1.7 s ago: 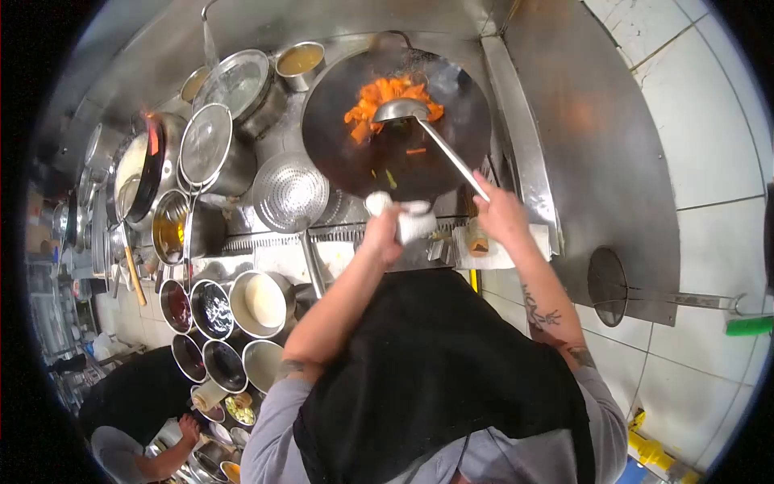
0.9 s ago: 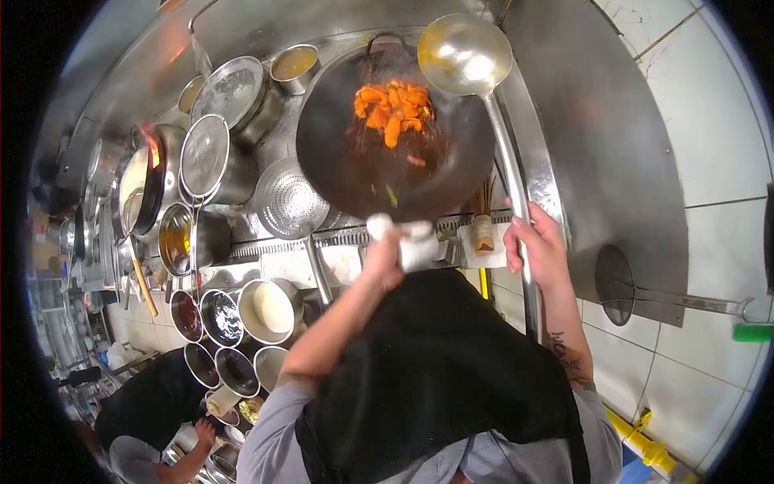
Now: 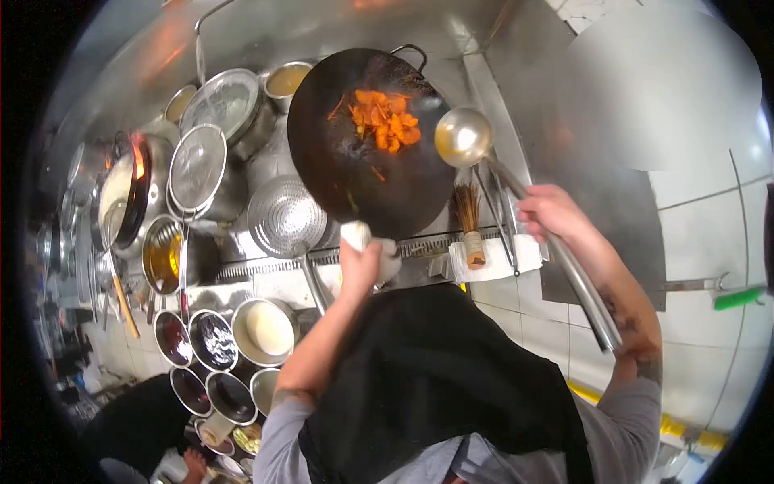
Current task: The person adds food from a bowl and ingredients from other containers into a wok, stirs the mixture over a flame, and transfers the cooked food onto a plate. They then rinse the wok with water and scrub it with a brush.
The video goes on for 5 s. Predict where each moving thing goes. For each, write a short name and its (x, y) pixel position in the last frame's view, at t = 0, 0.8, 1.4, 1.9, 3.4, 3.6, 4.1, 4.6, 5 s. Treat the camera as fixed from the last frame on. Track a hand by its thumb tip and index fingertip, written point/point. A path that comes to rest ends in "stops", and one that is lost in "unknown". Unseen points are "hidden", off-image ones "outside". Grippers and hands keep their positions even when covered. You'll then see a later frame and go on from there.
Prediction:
black wok: (373, 143) (395, 297) outside outside outside outside outside outside outside
long steel ladle: (520, 194) (463, 315) outside outside outside outside outside outside outside
white cloth: (375, 252) (443, 376) outside outside outside outside outside outside outside
orange glazed food: (385, 119) (365, 292) outside outside outside stops
left hand: (375, 246)/(364, 230) (434, 373)/(433, 364) outside outside outside outside outside outside outside
right hand: (520, 204)/(520, 207) (505, 330)/(481, 313) outside outside outside outside outside outside outside

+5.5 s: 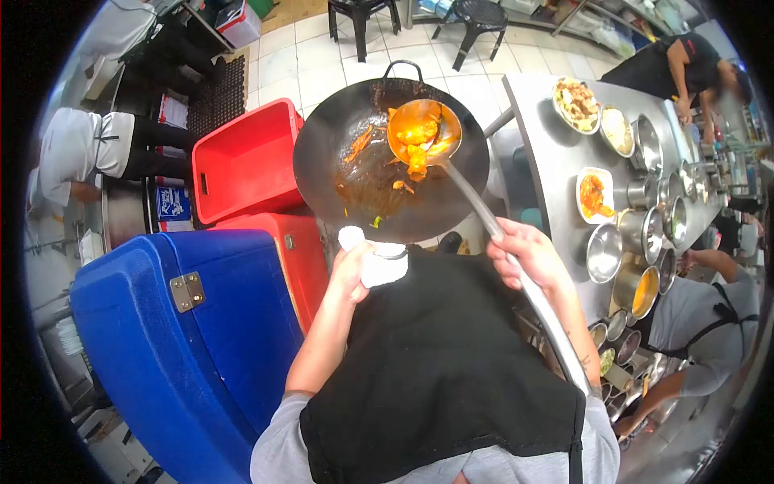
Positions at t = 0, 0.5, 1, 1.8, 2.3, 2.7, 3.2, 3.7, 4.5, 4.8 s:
black wok: (391, 160) (391, 148) (390, 141) (410, 135) (464, 152) (469, 154) (474, 158) stops
long steel ladle: (484, 215) (488, 216) (463, 156) (477, 184) (601, 255) (604, 265) (606, 265) (607, 269) (613, 268) (601, 267)
white cloth: (380, 260) (379, 258) (364, 256) (387, 232) (405, 250) (405, 249) (409, 254) stops
left hand: (371, 246)/(376, 237) (374, 244)/(379, 232) (366, 252)/(361, 232) (384, 218)/(386, 209) (405, 232)/(411, 228) (405, 234)/(412, 226) (408, 237)/(414, 231) stops
right hand: (495, 239)/(487, 233) (505, 230)/(500, 224) (466, 185)/(462, 172) (510, 273)/(493, 244) (593, 307)/(596, 278) (586, 292)/(598, 277) (582, 292)/(597, 282) (584, 304)/(599, 294) (579, 303)/(596, 294) (576, 305)/(594, 292)

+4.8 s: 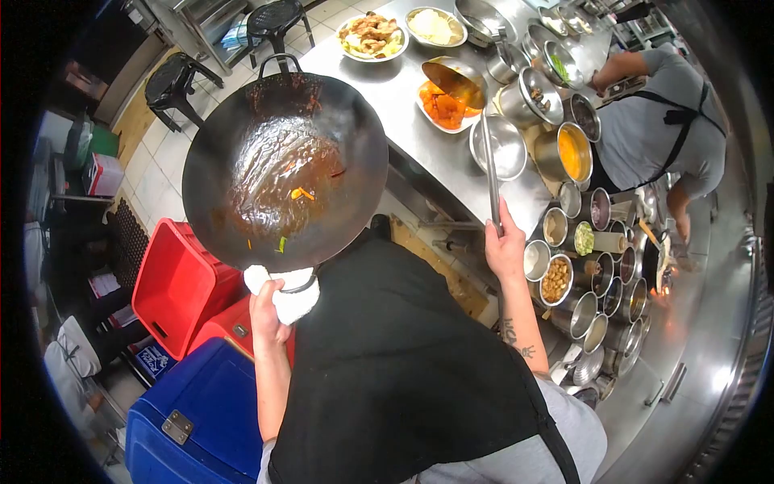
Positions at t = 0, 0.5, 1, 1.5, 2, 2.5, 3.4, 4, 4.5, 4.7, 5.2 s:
black wok: (284, 172) (265, 173) (224, 201) (218, 225) (228, 246) (235, 246) (239, 244) (240, 231) (250, 219) (253, 216) (229, 197)
long steel ladle: (491, 169) (405, 161) (327, 228) (304, 252) (294, 220) (279, 281) (283, 279) (472, 173) (495, 172) (489, 166) (491, 154)
white cloth: (290, 294) (293, 298) (276, 302) (274, 304) (279, 318) (284, 311) (284, 312) (268, 307) (271, 298) (272, 295) (256, 280)
left hand: (279, 284)/(280, 269) (280, 290)/(278, 273) (267, 295)/(260, 279) (264, 294)/(258, 284) (270, 312)/(266, 299) (275, 302)/(269, 296) (271, 304)/(268, 300) (258, 297)/(261, 287) (260, 289)/(262, 280) (262, 284)/(263, 277) (245, 271)/(247, 264)
right hand: (490, 223)/(502, 197) (428, 215)/(428, 179) (376, 258)/(359, 241) (337, 272)/(323, 256) (318, 236)/(308, 230) (305, 291)/(294, 289) (301, 277)/(301, 274) (469, 232)/(483, 197) (482, 221)/(500, 197) (480, 220)/(495, 195) (470, 223)/(490, 200)

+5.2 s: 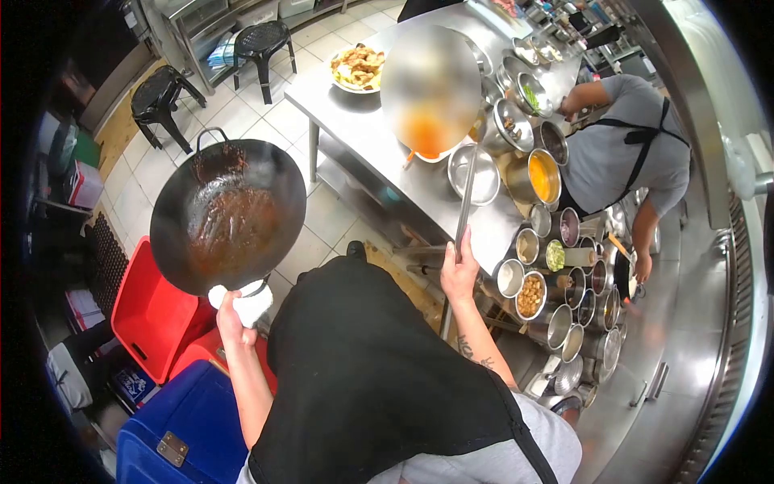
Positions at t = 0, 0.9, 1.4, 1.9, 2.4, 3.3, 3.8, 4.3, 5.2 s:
black wok: (227, 217) (558, 289) (590, 410) (586, 429) (583, 422) (583, 422) (567, 427) (555, 428) (555, 428)
long steel ladle: (469, 181) (599, 398) (549, 477) (577, 464) (611, 405) (623, 387) (617, 423) (595, 443) (623, 401)
white cloth: (248, 301) (410, 355) (548, 404) (566, 422) (565, 409) (578, 402) (551, 428) (560, 410) (558, 398)
left hand: (237, 292)/(239, 285) (409, 348)/(409, 332) (557, 398)/(556, 395) (570, 422)/(565, 421) (569, 406)/(562, 409) (580, 404)/(575, 403) (558, 427)/(550, 427) (565, 408)/(558, 410) (559, 400)/(557, 398)
right hand: (450, 245)/(468, 223) (562, 429)/(569, 409) (519, 472)/(521, 471) (553, 464)/(551, 463) (603, 408)/(602, 408) (623, 394)/(621, 391) (606, 441)/(609, 433) (570, 454)/(576, 455) (620, 410)/(619, 405)

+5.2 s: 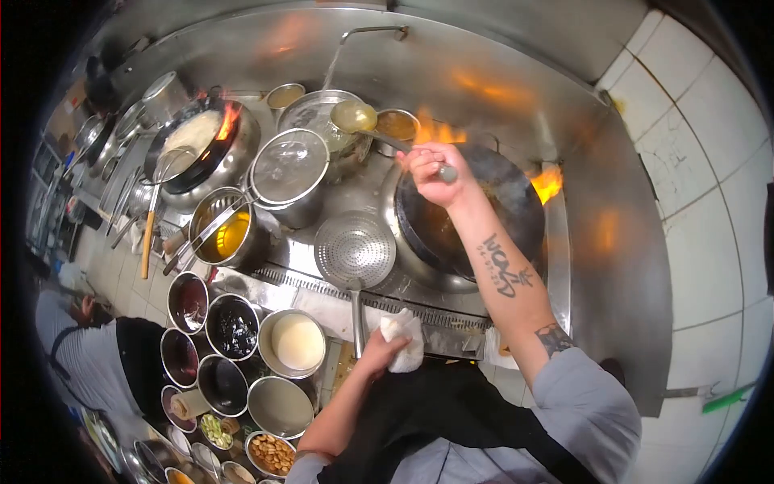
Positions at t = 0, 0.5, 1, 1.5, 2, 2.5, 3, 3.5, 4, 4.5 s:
long steel ladle: (393, 143) (509, 218) (468, 258) (473, 226) (476, 212) (503, 215) (470, 253) (461, 247) (448, 253) (537, 275)
white cloth: (404, 339) (458, 337) (452, 342) stops
bamboo wok brush: (508, 320) (508, 320) (508, 320) (567, 270) (487, 228) (510, 199) (502, 240) (531, 238) (543, 222) (605, 308)
left hand: (407, 340)/(406, 324) (467, 344)/(463, 322) (472, 301)/(452, 266) (464, 213)/(457, 217) (451, 168)/(447, 174) (507, 183)/(502, 186) (447, 268)/(449, 257) (410, 300)/(422, 271) (397, 303)/(389, 296) (522, 314)/(515, 316)
right hand: (420, 145)/(405, 149) (542, 259)/(524, 250) (497, 319)/(497, 309) (557, 301)/(562, 277) (503, 245)/(497, 238) (522, 229)/(521, 220) (513, 245)/(513, 241) (552, 245)/(554, 241) (555, 243)/(561, 236) (606, 336)/(604, 328)

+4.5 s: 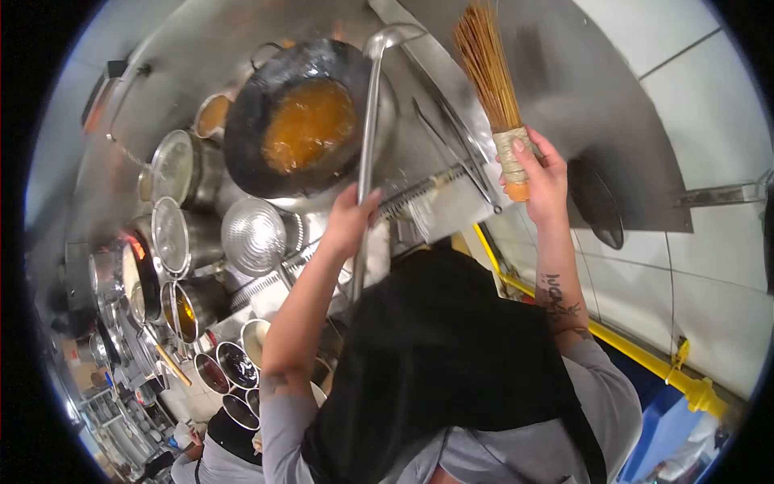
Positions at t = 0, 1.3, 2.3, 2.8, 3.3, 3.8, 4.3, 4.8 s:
black wok: (305, 119) (305, 119) (295, 125) (289, 130) stops
long steel ladle: (370, 133) (396, 160) stops
white cloth: (376, 250) (373, 237) (330, 195) (329, 199) (308, 260) (310, 300) (305, 303) (302, 299)
bamboo wok brush: (497, 103) (250, 149) (316, 137) (314, 112) (275, 104) (258, 109) (265, 134) (302, 84)
left hand: (380, 191)/(375, 199) (371, 258)/(351, 240) (311, 185)/(313, 182) (308, 188)/(310, 185) (289, 258)/(296, 249) (292, 303)/(302, 294) (289, 306)/(296, 295) (290, 304)/(292, 293)
right hand: (517, 143)/(516, 130) (269, 153)/(272, 139) (338, 120)/(336, 114) (331, 99)/(333, 91) (294, 117)/(299, 109) (285, 123)/(281, 107) (288, 143)/(285, 127) (325, 89)/(328, 83)

